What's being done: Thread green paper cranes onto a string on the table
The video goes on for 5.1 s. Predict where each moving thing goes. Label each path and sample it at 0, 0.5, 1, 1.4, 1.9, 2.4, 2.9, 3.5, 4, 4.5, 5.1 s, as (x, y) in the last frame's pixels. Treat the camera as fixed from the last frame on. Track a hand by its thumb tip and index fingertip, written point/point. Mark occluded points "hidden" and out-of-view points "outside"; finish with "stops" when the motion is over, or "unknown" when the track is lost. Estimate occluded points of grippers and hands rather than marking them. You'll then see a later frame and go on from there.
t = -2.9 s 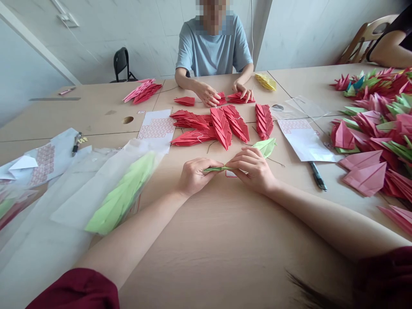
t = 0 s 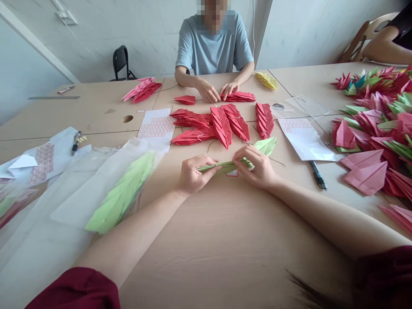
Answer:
left hand: (220, 169)/(218, 168) (221, 170)/(219, 169) (219, 164)/(213, 168) (214, 158)/(207, 163) (213, 156)/(209, 153) (214, 162)/(217, 148) (219, 167)/(217, 162) (223, 170)/(217, 172) (218, 159)/(219, 169) (207, 149)/(217, 161) (221, 164)/(217, 164)
right hand: (237, 162)/(236, 164) (234, 165)/(232, 164) (238, 161)/(238, 164) (242, 158)/(242, 162) (230, 171)/(232, 153) (237, 158)/(235, 158) (237, 161)/(234, 161) (236, 161)/(236, 165) (237, 157)/(238, 163) (226, 175)/(229, 149) (229, 171)/(231, 150)

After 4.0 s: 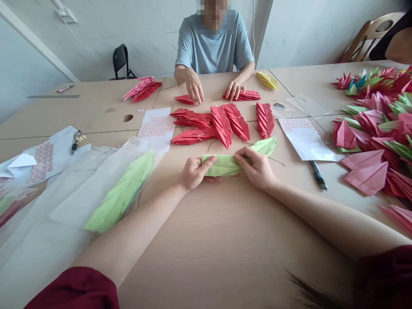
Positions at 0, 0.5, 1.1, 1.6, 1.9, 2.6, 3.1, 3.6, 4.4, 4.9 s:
strung bundle of green paper cranes: (224, 166) (224, 161) (225, 162) (224, 166) (223, 170) (223, 168) (232, 180) (235, 181) (202, 162) (183, 148)
bundle of green paper cranes: (263, 147) (263, 147) (263, 147) (263, 147) (263, 147) (263, 147) (263, 147) (253, 155) (261, 147) (248, 156)
left hand: (218, 158)/(220, 169) (208, 149)/(217, 161) (221, 164)/(217, 164) (223, 169)/(222, 165) (224, 172)/(224, 171) (223, 169)/(220, 167) (226, 180)/(225, 167) (228, 188)/(233, 166) (197, 173)/(203, 157) (234, 164)/(228, 168)
right hand: (237, 157)/(238, 163) (226, 174)/(230, 148) (229, 171)/(231, 150) (232, 165)/(232, 166) (230, 171)/(228, 170) (236, 167)/(234, 167) (245, 154)/(239, 152) (256, 146)/(242, 143) (266, 151)/(248, 143) (249, 168)/(234, 144)

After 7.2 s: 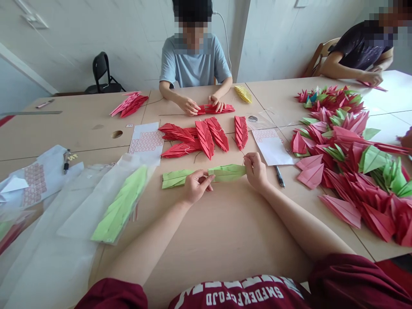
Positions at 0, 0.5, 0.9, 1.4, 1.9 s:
bundle of green paper cranes: (223, 173) (211, 163) (211, 164) (211, 168) (209, 170)
small bundle of green paper cranes: (238, 172) (244, 163) (239, 168) (245, 166) (245, 166)
left hand: (215, 177)/(211, 182) (203, 169)/(202, 171) (204, 168)/(202, 171) (207, 172)/(207, 170) (206, 175)/(208, 172)
right hand: (246, 159)/(246, 159) (257, 152)/(256, 153) (250, 156)/(250, 158) (220, 170)/(217, 168) (214, 172)/(213, 172)

